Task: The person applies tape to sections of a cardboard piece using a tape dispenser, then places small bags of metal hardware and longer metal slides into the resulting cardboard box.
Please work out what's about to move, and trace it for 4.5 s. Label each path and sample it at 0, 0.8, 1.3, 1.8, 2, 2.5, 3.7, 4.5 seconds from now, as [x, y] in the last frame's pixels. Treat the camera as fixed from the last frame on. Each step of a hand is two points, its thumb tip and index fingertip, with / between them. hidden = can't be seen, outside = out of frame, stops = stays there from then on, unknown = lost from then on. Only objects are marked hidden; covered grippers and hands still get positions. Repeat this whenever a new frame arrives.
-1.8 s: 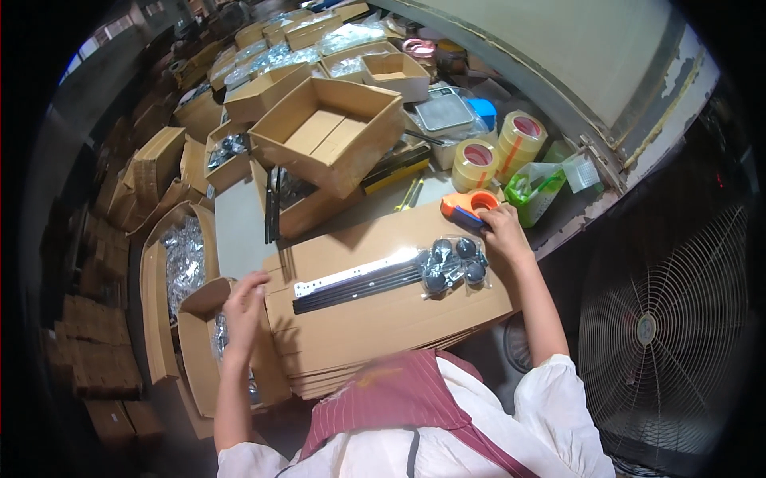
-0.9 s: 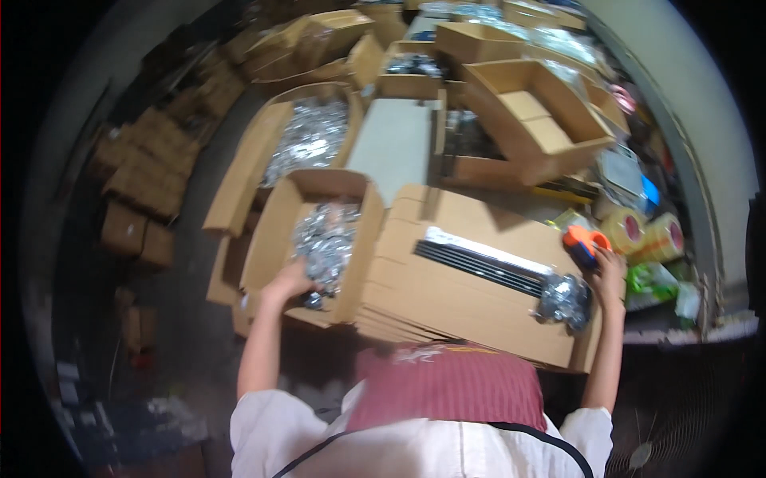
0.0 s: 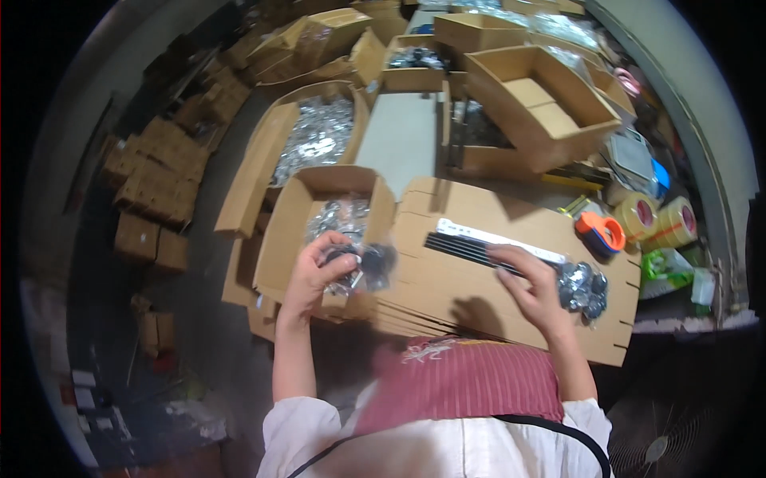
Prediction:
bag of black caster wheels: [361, 263] [614, 300] [610, 292] [621, 293] stops
clear bag of metal fittings: hidden hidden hidden hidden hidden [331, 211] [325, 206] [588, 255]
left hand: [356, 258]/[352, 244] [453, 253]/[457, 243] [364, 237]/[364, 220] [306, 245]/[300, 232] [320, 254]/[308, 241] [348, 261]/[334, 242] [331, 220]/[322, 207] [314, 233]/[313, 224]
right hand: [500, 272]/[494, 254] [627, 291]/[624, 291] [613, 298]/[622, 276] [593, 292]/[607, 274] [567, 286]/[584, 262] [517, 279]/[522, 261] [514, 255]/[516, 241] [584, 272]/[596, 252]

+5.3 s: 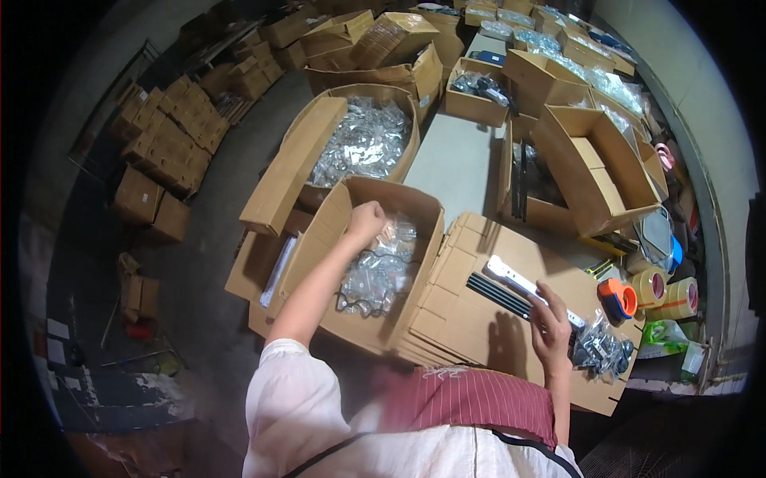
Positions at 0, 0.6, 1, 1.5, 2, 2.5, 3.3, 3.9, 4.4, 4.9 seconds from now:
small bag of copper-coloured parts: [390, 228] [397, 203] [480, 310] [524, 311] [539, 322] [541, 328] [546, 338] stops
small bag of silver screws: hidden hidden hidden [365, 256] [354, 249] [417, 243] [521, 303] stops
left hand: [384, 217]/[384, 215] [409, 208]/[403, 199] [488, 311]/[486, 281] [359, 236]/[355, 222] [356, 256]/[346, 245] [416, 252]/[417, 231] [420, 217]/[425, 203] [375, 237]/[371, 241] [338, 259]/[347, 266] [384, 264]/[372, 254]
right hand: [536, 311]/[534, 295] [525, 322]/[523, 310] [486, 304]/[469, 293] [533, 317]/[539, 295] [554, 337]/[564, 306] [538, 354]/[536, 318] [546, 346]/[549, 328] [499, 306]/[486, 299] [503, 317]/[492, 308] [493, 315]/[482, 308]

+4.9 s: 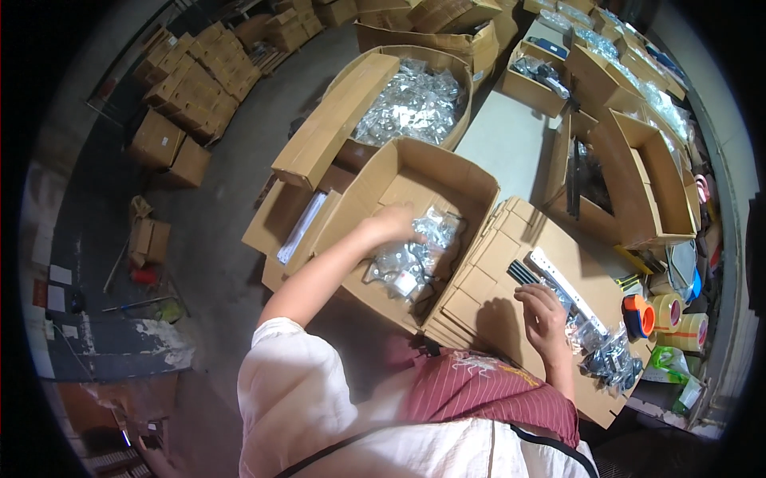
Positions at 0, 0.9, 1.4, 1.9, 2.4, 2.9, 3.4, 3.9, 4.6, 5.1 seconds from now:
bunch of bagged silver screws: [425, 227] [519, 302] [494, 286] [541, 315] [561, 305] [543, 289] [561, 308] [542, 293] [567, 296] hidden
small clear hardware bag: hidden hidden hidden [428, 222] [423, 239] [411, 182] [545, 287] hidden hidden hidden
black wavy wire hooks: [385, 263] [385, 263] [385, 263] [385, 263] [385, 263] [385, 263] [385, 263] [385, 263] [390, 263] [413, 213]
left hand: [419, 236]/[407, 223] [411, 247]/[406, 236] [488, 258]/[483, 252] [424, 192]/[422, 193] [428, 241]/[424, 223] [413, 183]/[409, 179] [552, 296]/[555, 282] [540, 231]/[540, 203] [402, 240]/[408, 238] [412, 205]/[413, 204]
right hand: [529, 308]/[520, 299] [515, 295]/[512, 279] [527, 280]/[497, 255] [544, 312]/[543, 292] [562, 313]/[570, 289] [547, 289]/[552, 271] [575, 312]/[577, 297] [524, 312]/[538, 284] [490, 274]/[484, 261] [445, 235]/[435, 228]

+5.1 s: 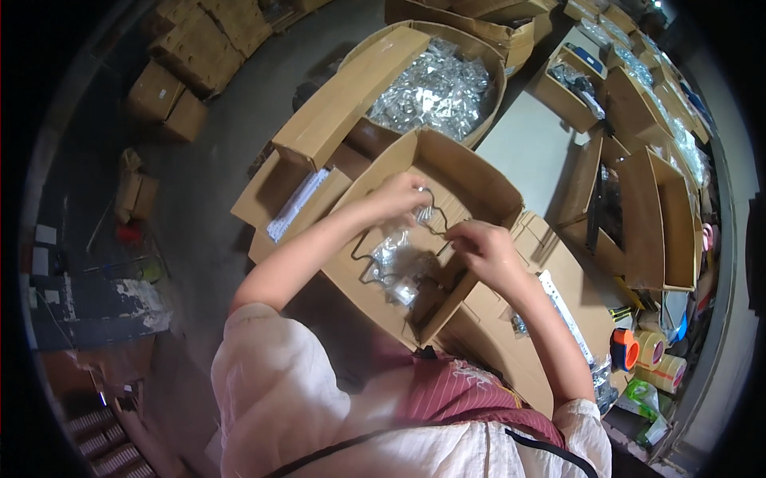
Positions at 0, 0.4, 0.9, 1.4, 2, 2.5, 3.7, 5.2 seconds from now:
clear bags of silver brackets: [399, 272] [399, 272] [399, 272] [399, 272] [374, 233] [363, 236] [308, 241] [451, 333]
black wavy wire hooks: [433, 220] [426, 201] [406, 242] [402, 234] [394, 247] [390, 251] [391, 240] [421, 247]
left hand: [427, 203]/[428, 202] [436, 189]/[429, 191] [409, 212]/[404, 202] [379, 211]/[394, 198] [381, 220]/[388, 213] [378, 229]/[381, 226] [314, 226]/[315, 215] [474, 329]/[475, 315]
right hand: [461, 246]/[452, 237] [401, 254]/[403, 243] [416, 252]/[414, 242] [426, 248]/[431, 238] [423, 262]/[419, 250] [398, 218]/[397, 217] [380, 272]/[375, 250] [479, 344]/[478, 299]

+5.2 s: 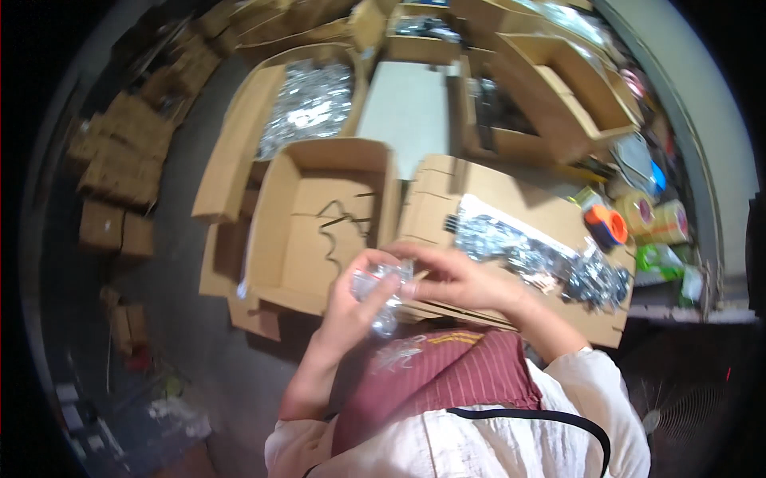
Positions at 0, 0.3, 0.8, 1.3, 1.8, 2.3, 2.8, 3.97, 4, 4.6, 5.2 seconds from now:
clear bags of silver brackets: [383, 293] [501, 280] [538, 259] [532, 252] [522, 255] [529, 257] stops
left hand: [394, 277]/[394, 266] [521, 277]/[510, 265] [539, 250]/[534, 235] [540, 237]/[533, 230] [521, 267]/[533, 230] [515, 233]/[502, 178] [334, 239]/[321, 241] [336, 239]/[335, 250] [333, 239]/[334, 249] [312, 207]/[319, 205] [336, 239]/[344, 239]
right hand: [405, 288]/[389, 250] [519, 285]/[512, 268] [561, 268]/[565, 256] [550, 249]/[555, 231] [536, 258]/[544, 237] [510, 257]/[535, 223] [493, 238]/[499, 213] [540, 236]/[538, 224] [541, 234]/[539, 223] [518, 218]/[523, 191] [535, 229]/[541, 205]

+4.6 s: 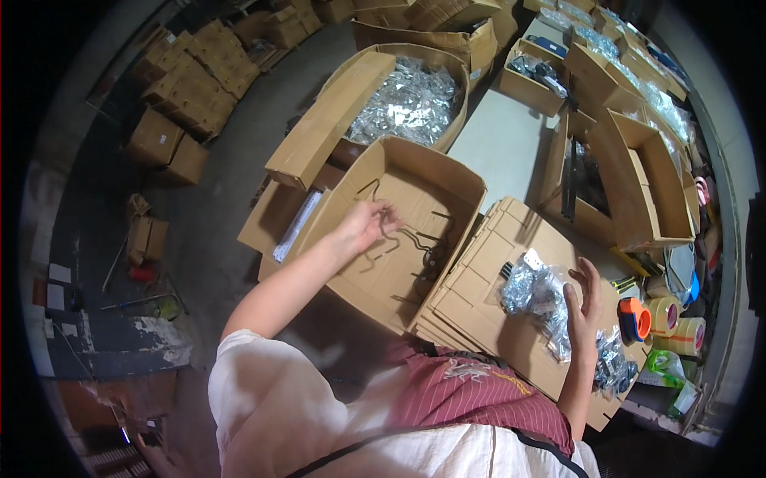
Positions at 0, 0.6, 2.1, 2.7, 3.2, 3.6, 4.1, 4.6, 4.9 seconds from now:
black wavy wire hooks: [393, 232] [414, 234] [418, 259] [421, 257] [432, 243] [429, 250] [438, 240] [431, 239] [417, 223]
left hand: [383, 203]/[391, 204] [396, 242]/[402, 245] [429, 264]/[414, 262] [425, 265]/[409, 257] [439, 246]/[426, 250] [435, 251]/[426, 250] [447, 237]/[438, 241] [433, 242]/[429, 238] [422, 210]/[419, 215]
right hand: [568, 287]/[580, 263] [577, 301]/[590, 280] [580, 307]/[587, 289] [581, 326]/[582, 313] [564, 333]/[566, 321] [566, 333]/[566, 321] [565, 335]/[564, 324] [572, 338]/[575, 326] [558, 332]/[558, 322]

